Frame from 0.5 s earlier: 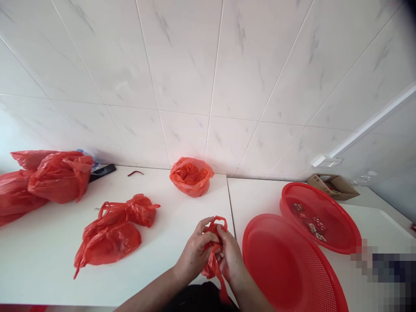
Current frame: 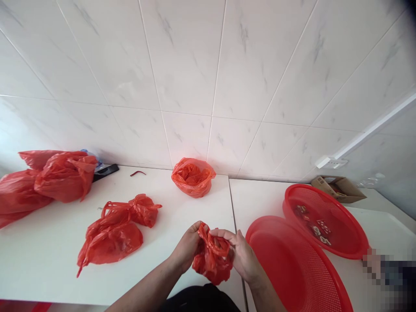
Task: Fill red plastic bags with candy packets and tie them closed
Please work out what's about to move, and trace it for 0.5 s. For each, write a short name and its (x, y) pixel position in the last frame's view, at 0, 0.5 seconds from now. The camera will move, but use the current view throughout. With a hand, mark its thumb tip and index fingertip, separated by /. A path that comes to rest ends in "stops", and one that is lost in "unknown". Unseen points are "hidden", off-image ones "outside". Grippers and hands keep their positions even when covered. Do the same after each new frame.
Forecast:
left hand: (212, 227)/(205, 235) (217, 235)/(215, 242)

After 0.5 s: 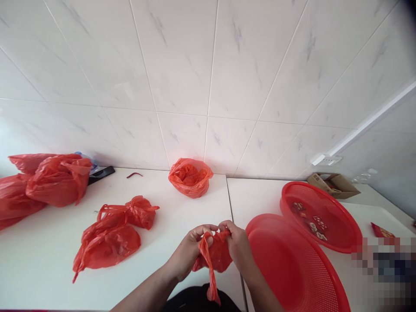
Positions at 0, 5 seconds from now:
crumpled bundle of red bags: (189, 175) (191, 156)
left hand: (214, 235)/(213, 243) (179, 163)/(185, 159)

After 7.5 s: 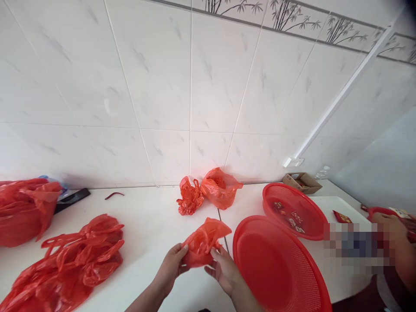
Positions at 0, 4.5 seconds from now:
left hand: (190, 245)/(190, 251) (196, 238)/(196, 242)
right hand: (214, 248)/(211, 244) (245, 278)/(242, 268)

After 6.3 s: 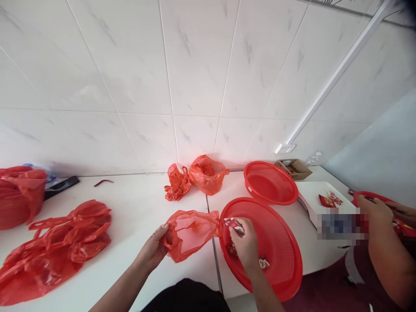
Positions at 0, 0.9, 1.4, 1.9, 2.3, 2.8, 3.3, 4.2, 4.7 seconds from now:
red plastic bag: (190, 233) (187, 230) (184, 214) (179, 216) (176, 217) (174, 218) (172, 219) (171, 208) (177, 204)
handful of red candy packets: (231, 249) (231, 249) (229, 239) (233, 220) (176, 211) hidden hidden hidden hidden
small red candy packet: (226, 242) (226, 242) (226, 242) (226, 242) (226, 242) (224, 230) (222, 222) hidden hidden
left hand: (171, 226)/(170, 229) (171, 220)/(171, 220) (167, 214)/(168, 211) (162, 223)/(162, 214) (161, 225)/(163, 213) (157, 220)/(158, 210) (151, 224)/(152, 212) (150, 205)/(152, 190) (149, 202)/(155, 189)

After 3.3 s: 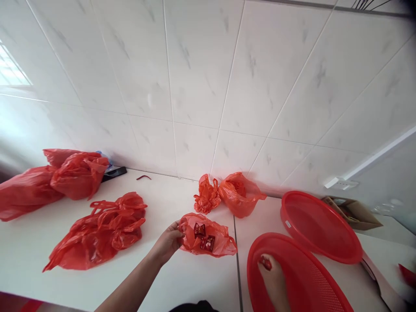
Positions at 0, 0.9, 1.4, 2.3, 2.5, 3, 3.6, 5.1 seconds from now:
red plastic bag: (205, 237) (207, 224) (215, 222) (210, 235) (209, 238) (210, 235) (212, 234) (208, 230)
left hand: (186, 235)/(187, 222) (190, 216)/(191, 199) (189, 213)/(197, 200) (209, 212)/(212, 208) (208, 219)/(211, 216) (209, 216)/(207, 216) (205, 219)/(205, 220) unknown
right hand: (259, 259)/(259, 255) (234, 214)/(231, 216) (242, 214)/(243, 214) (207, 215)/(210, 218) (211, 216)/(212, 220) (216, 214)/(207, 214) (219, 217)/(215, 214) (211, 230)/(211, 232)

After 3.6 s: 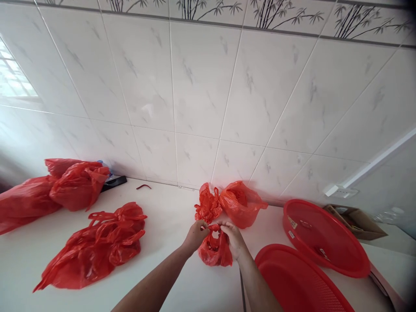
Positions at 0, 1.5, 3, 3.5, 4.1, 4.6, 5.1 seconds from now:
red plastic bag: (215, 247) (210, 243) (212, 251) (199, 249) (96, 235) stops
right hand: (221, 228)/(218, 225) (213, 243)/(213, 245) (235, 250)/(236, 256) (235, 260)/(234, 258) (241, 271)/(240, 270) (215, 244)/(211, 235) (201, 216)/(204, 204)

